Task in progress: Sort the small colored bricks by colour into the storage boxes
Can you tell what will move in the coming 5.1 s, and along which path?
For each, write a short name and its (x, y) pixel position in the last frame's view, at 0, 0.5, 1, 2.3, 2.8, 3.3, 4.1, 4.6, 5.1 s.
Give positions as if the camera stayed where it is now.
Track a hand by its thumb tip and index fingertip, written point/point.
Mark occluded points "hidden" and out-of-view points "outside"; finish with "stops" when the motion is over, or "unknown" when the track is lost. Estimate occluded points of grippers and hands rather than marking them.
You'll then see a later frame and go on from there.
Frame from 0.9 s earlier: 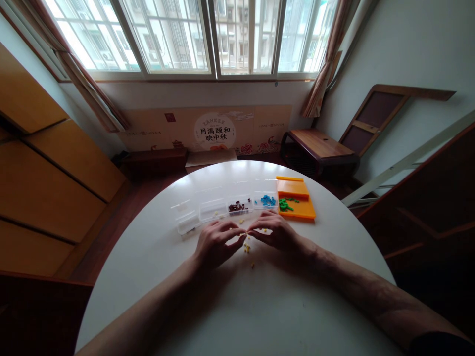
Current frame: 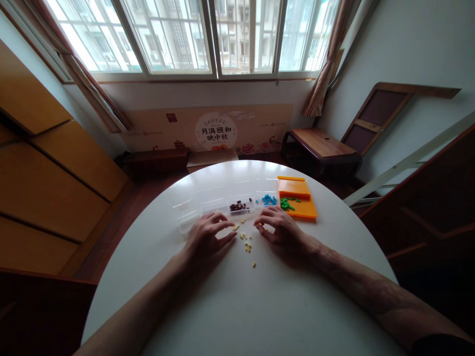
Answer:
small yellow brick: (235, 227) (235, 228) (235, 227) (215, 208) hidden hidden hidden hidden hidden
small yellow brick: hidden hidden hidden (233, 226) (233, 226) (233, 226) (233, 226) (233, 226) (218, 209)
left hand: (234, 232)/(233, 228) (232, 228)/(231, 231) (232, 227)/(233, 230) (213, 209)/(213, 211) (223, 221)/(224, 222) (225, 224)/(227, 228) (217, 213)/(217, 214) (231, 225)/(231, 228) (215, 211)/(216, 208)

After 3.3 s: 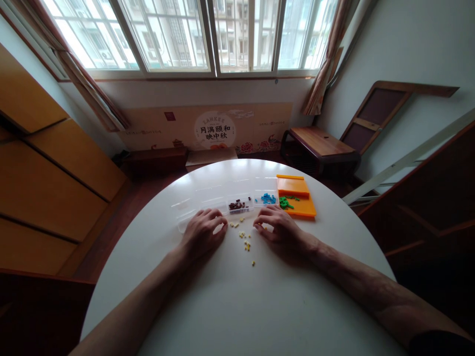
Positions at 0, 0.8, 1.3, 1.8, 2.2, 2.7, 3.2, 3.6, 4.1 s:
small yellow brick: (226, 222) (218, 210) hidden hidden hidden hidden hidden hidden hidden
small yellow brick: (232, 224) (232, 224) (232, 225) (217, 209) hidden hidden hidden hidden hidden
small yellow brick: (236, 224) (236, 224) (236, 224) (236, 224) (237, 226) (221, 211) hidden hidden hidden
left hand: (224, 223)/(226, 227) (216, 212)/(216, 213) (231, 224)/(230, 227) (214, 210)/(215, 207) (236, 229)/(235, 229) (220, 211)/(219, 214) (233, 223)/(237, 217) (235, 225)/(238, 225) (234, 224)/(235, 227)

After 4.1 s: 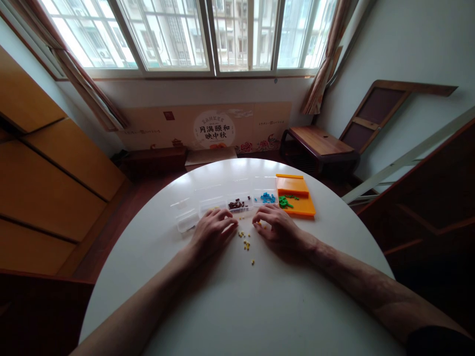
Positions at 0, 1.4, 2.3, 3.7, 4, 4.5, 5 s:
small yellow brick: (240, 233) (240, 233) (240, 234) (231, 220) (216, 209) hidden hidden
left hand: (235, 224)/(235, 226) (238, 233)/(239, 231) (238, 234)/(239, 235) (229, 219)/(230, 220) (214, 209)/(215, 211) (234, 233)/(237, 230) (234, 230)/(234, 232)
right hand: (255, 224)/(255, 227) (252, 232)/(246, 232) (253, 233)/(251, 236) (253, 228)/(253, 230) (255, 228)/(255, 230) (258, 222)/(257, 224) (257, 223)/(256, 225)

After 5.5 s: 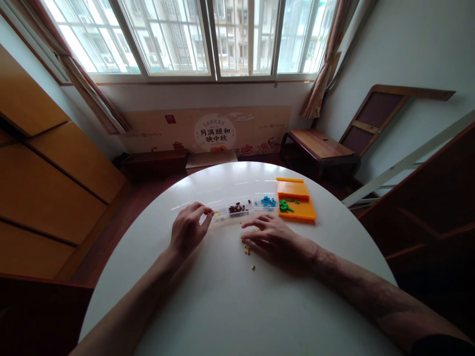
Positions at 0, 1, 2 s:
left hand: (212, 211)/(211, 214) (212, 212)/(211, 216) (249, 236)/(246, 235)

